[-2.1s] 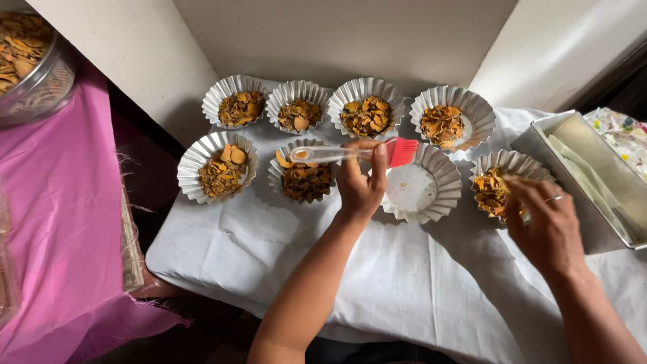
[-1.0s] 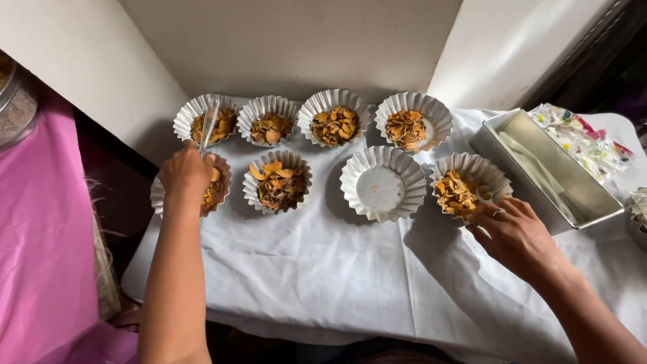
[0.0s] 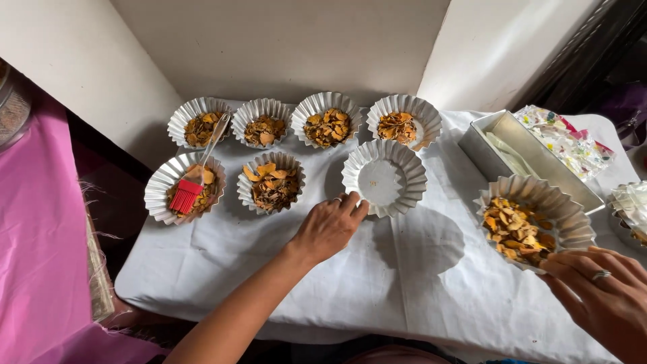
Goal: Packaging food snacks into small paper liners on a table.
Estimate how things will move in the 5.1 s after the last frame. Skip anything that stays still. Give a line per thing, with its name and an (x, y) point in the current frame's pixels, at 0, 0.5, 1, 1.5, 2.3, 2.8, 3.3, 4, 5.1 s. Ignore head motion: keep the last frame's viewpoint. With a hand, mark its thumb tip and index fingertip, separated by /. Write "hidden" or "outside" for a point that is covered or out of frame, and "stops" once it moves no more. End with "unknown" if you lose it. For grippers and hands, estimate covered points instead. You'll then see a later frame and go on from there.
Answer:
small fluted metal tin: (533, 222) (564, 212) (540, 207) (410, 181) (357, 177) (353, 174) (357, 170) stops
large empty fluted metal tin: (384, 178) (447, 243) (557, 288) (567, 278) stops
small clear plastic bag: hidden hidden hidden hidden (515, 145) (535, 133) (391, 145) (389, 167) (403, 165)
portion of dried orange chips: (517, 232) (543, 219) (524, 217) (406, 188) (352, 178) (351, 175) (338, 177) (338, 177) (371, 184)
left hand: (343, 210)/(358, 206) (420, 265)/(422, 273) (555, 313)/(541, 331) (434, 294)/(449, 295) (380, 203)/(372, 209) (384, 202)/(374, 196) (390, 158)/(378, 160) (404, 185)/(395, 181) (357, 192)/(355, 188)
right hand: (542, 275)/(544, 263) (572, 274)/(574, 258) (561, 267)/(560, 251) (427, 222)/(422, 205) (523, 154)/(526, 161) (571, 120)/(567, 125) (412, 177)/(430, 122) (400, 189)/(390, 141) (397, 183)/(407, 137)

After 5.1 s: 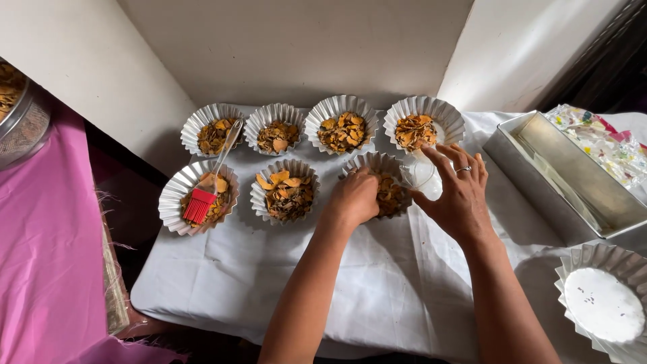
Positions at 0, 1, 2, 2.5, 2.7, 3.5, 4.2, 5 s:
small clear plastic bag: (421, 176) (409, 179) (408, 181) (406, 185) (410, 184) (432, 165) (424, 170) (409, 184)
portion of dried orange chips: (386, 194) (383, 181) (392, 183) (396, 192) (403, 195) (402, 199) (399, 201) (378, 183)
left hand: (372, 202)/(369, 198) (394, 166)/(390, 169) (390, 164)/(397, 156) (391, 159)/(407, 146) (396, 165)/(414, 148) (402, 213)/(401, 179) (388, 210)/(399, 193) (389, 171)/(383, 161)
right hand: (414, 195)/(425, 146) (401, 207)/(412, 148) (391, 207)/(414, 151) (383, 216)/(407, 159) (385, 214)/(414, 159) (409, 187)/(448, 136) (402, 194)/(437, 141) (400, 209)/(415, 151)

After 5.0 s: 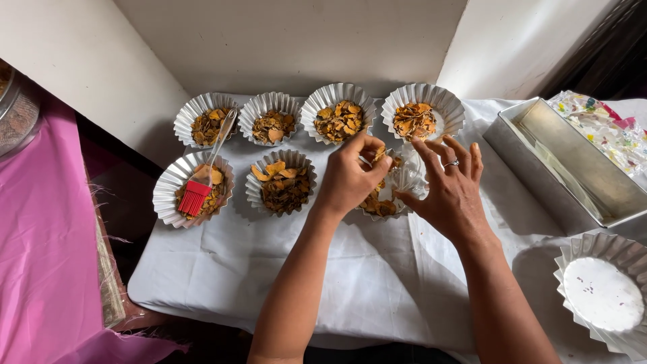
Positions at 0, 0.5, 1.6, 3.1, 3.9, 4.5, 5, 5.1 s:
small clear plastic bag: (408, 173) (411, 169) (460, 147) (416, 170) (408, 170) (414, 167) (420, 163) (421, 162)
portion of dried orange chips: (377, 172) (386, 161) (396, 190) (378, 161) (383, 162) (399, 160) (395, 168) (401, 169)
left hand: (388, 159)/(382, 149) (401, 154)/(398, 143) (387, 180)/(396, 179) (385, 150)/(382, 140) (398, 148)/(394, 135) (395, 155)/(403, 142) (415, 170)/(400, 158) (419, 177)/(405, 162)
right hand: (399, 199)/(415, 139) (395, 194)/(420, 139) (432, 156)/(486, 121) (410, 193)/(424, 135) (389, 196)/(416, 139) (395, 188)/(429, 131) (403, 183)/(432, 131) (405, 182)/(430, 131)

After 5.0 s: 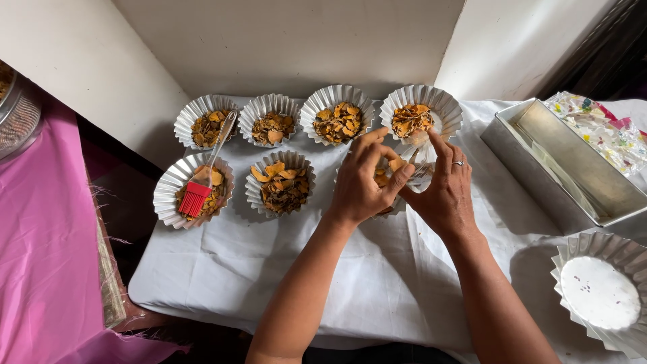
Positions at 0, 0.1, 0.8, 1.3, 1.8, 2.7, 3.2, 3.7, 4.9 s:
small clear plastic bag: (419, 163) (420, 162) (426, 155) (454, 144) (442, 149) (431, 152) (416, 164) (404, 173) (410, 168)
portion of dried orange chips: (394, 168) (400, 169) (423, 160) (454, 152) (443, 159) (434, 162) (426, 169) (415, 179) (413, 175)
left hand: (414, 170)/(399, 158) (417, 176)/(404, 162) (420, 182)/(412, 149) (402, 161)/(400, 145) (379, 189)/(383, 185) (377, 197)/(384, 191) (384, 158)/(384, 153) (374, 144)/(371, 136) (392, 151)/(393, 135)
right hand: (403, 183)/(431, 131) (404, 182)/(428, 131) (412, 179)/(451, 124) (427, 161)/(478, 130) (418, 168)/(464, 130) (412, 177)/(451, 135) (416, 188)/(432, 139) (402, 198)/(418, 148) (403, 190)/(425, 143)

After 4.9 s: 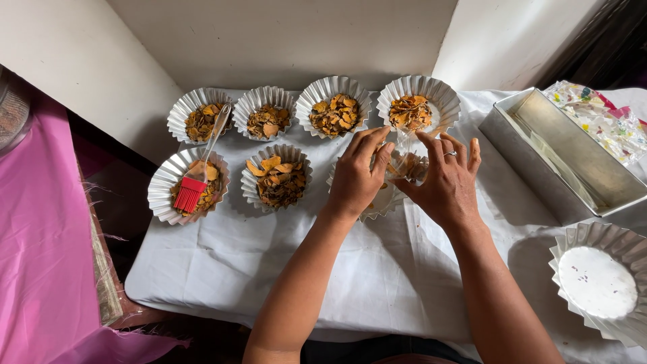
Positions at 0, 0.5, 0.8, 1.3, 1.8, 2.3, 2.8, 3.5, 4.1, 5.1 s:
small fluted metal tin: (368, 184) (368, 184) (368, 184) (368, 184) (368, 184) (368, 184) (368, 184) (368, 184) (368, 184) (385, 193)
small clear plastic bag: (406, 160) (413, 152) (411, 148) (410, 125) (411, 128) (418, 139) (409, 130) (436, 145) stops
portion of dried orange chips: (409, 167) (415, 163) (415, 157) (411, 134) (412, 137) (425, 145) (413, 137) (436, 153) stops
left hand: (388, 143)/(389, 127) (408, 161)/(404, 147) (408, 162)/(403, 157) (380, 136)/(383, 132) (387, 144)/(388, 129) (398, 158)/(402, 133) (394, 152)/(392, 144) (359, 205)/(361, 212) (356, 179)/(365, 178) (362, 165)/(375, 157)
right hand: (399, 182)/(422, 135) (402, 175)/(428, 130) (403, 177)/(430, 126) (455, 133)/(447, 132) (449, 142)/(445, 149) (461, 139)/(456, 150) (415, 156)/(476, 103) (406, 163)/(456, 113) stops

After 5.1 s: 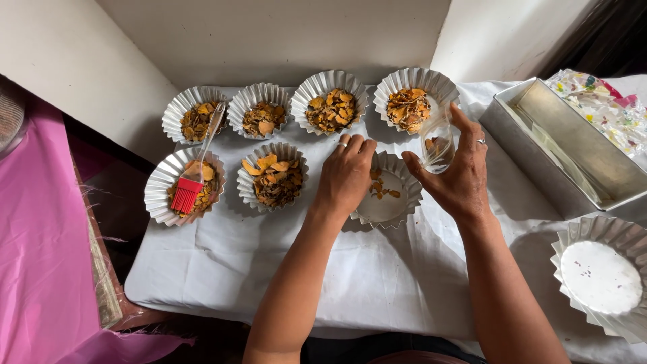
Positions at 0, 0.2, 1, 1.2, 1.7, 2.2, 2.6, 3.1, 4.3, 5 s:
small clear plastic bag: (437, 142) (434, 142) (430, 142) (431, 143) (418, 152) (414, 156) (419, 150) (431, 139) (428, 142) (409, 154)
portion of dried orange chips: (436, 149) (434, 150) (431, 151) (432, 151) (425, 157) (418, 160) (421, 155) (432, 147) (429, 151) (412, 158)
left hand: (359, 161)/(372, 151) (366, 185)/(373, 181) (381, 192)/(391, 186) (383, 188)/(392, 182) (378, 142)/(376, 132) (405, 154)/(416, 132) (389, 144)/(398, 120) (384, 195)/(388, 187) (383, 196)/(389, 192) (386, 141)/(385, 139)
right hand: (403, 157)/(453, 106) (403, 158)/(450, 107) (401, 163)/(445, 110) (401, 163)/(444, 110) (405, 169)/(431, 123) (400, 176)/(423, 124) (396, 171)/(432, 118) (400, 161)/(447, 112) (397, 163)/(439, 114) (394, 179)/(421, 123)

